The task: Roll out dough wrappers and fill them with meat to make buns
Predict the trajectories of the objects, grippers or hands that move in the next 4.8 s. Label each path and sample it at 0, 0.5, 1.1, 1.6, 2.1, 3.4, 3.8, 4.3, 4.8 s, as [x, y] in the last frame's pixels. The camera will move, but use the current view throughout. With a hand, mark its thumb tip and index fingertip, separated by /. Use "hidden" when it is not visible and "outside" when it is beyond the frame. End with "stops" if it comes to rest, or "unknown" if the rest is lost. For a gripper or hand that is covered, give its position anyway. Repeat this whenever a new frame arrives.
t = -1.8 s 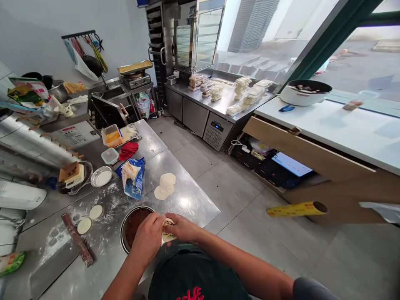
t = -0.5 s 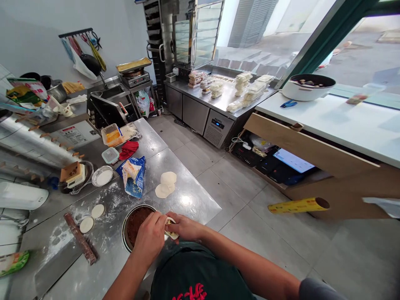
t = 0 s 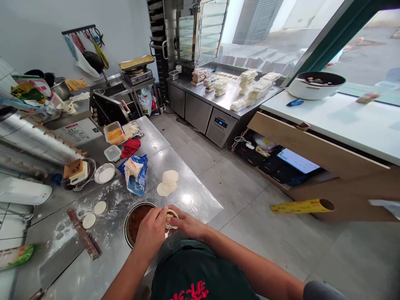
left hand: [165, 217]/[170, 212] [167, 218]/[171, 216] [166, 219]/[170, 217] [167, 221]/[172, 219] [166, 220]/[171, 215] [164, 223]/[170, 217] [162, 224]/[168, 218] stops
right hand: [169, 220]/[163, 215] [166, 221]/[166, 221] [168, 222]/[163, 220] [167, 223]/[165, 223] [171, 204]/[165, 219] [166, 203]/[161, 218] [165, 203]/[161, 219] [164, 202]/[161, 221] unknown

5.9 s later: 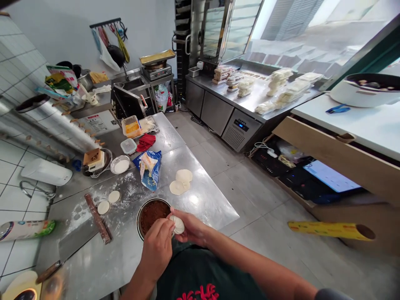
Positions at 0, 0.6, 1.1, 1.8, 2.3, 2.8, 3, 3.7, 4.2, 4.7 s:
filled white dough bun: [177, 225] [150, 220] [115, 210] stops
round white dough wrapper: [176, 187] [176, 187] [175, 187] [176, 194] [182, 223] [194, 231] [194, 219] [179, 228] [178, 230] [185, 222]
flat filling spatula: hidden hidden [151, 237] [151, 237] [151, 237] [151, 237] [158, 232] hidden hidden [160, 232]
left hand: [170, 229]/[176, 225] [148, 222]/[143, 207] [107, 209]/[106, 210] [148, 208]/[151, 199] [179, 216]/[175, 215] [182, 227]/[184, 226] [157, 230]/[159, 232] [155, 217]/[158, 210] [160, 228]/[163, 229] [159, 231]/[161, 237]

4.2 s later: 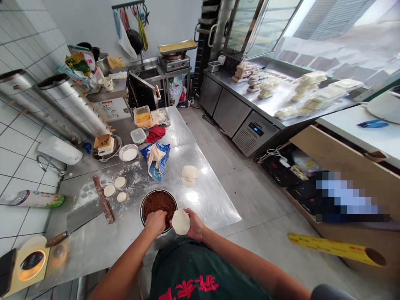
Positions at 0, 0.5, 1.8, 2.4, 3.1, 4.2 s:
round white dough wrapper: [181, 222] [189, 216] [180, 217] [181, 222] [180, 208] [181, 213]
flat filling spatula: hidden [162, 221] [147, 207] [150, 210] [155, 214] hidden
left hand: [164, 217]/[167, 218] [163, 219]/[164, 225] [143, 214]/[146, 212] [156, 228]/[159, 229] [155, 215]/[158, 212] [146, 218]/[148, 220]
right hand: [183, 210]/[178, 212] [192, 204]/[186, 206] [182, 206]/[174, 207] [182, 211]/[175, 212] [183, 199]/[176, 198] [184, 206]/[176, 205]

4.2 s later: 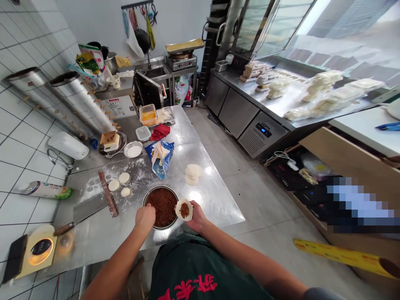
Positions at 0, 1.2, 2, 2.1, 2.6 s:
round white dough wrapper: [184, 209] [173, 199] [172, 194] stops
flat filling spatula: hidden [155, 199] [161, 195] [166, 196] [169, 197]
left hand: [149, 213]/[151, 215] [152, 201]/[157, 197] [156, 208]/[165, 196] [158, 208]/[166, 197] [157, 207]/[168, 198]
right hand: [187, 203]/[179, 202] [176, 190]/[171, 191] [177, 184]/[170, 184] stops

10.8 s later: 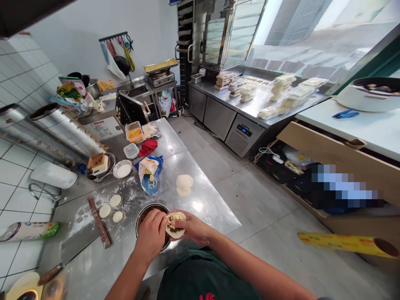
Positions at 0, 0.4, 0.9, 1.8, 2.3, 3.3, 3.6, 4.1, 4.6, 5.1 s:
left hand: [165, 219]/[169, 217] [168, 219]/[173, 215] [171, 222]/[175, 219] [171, 221]/[176, 216] [169, 220]/[173, 217] [173, 222]/[178, 217] [175, 223]/[180, 217] [174, 225]/[179, 220] stops

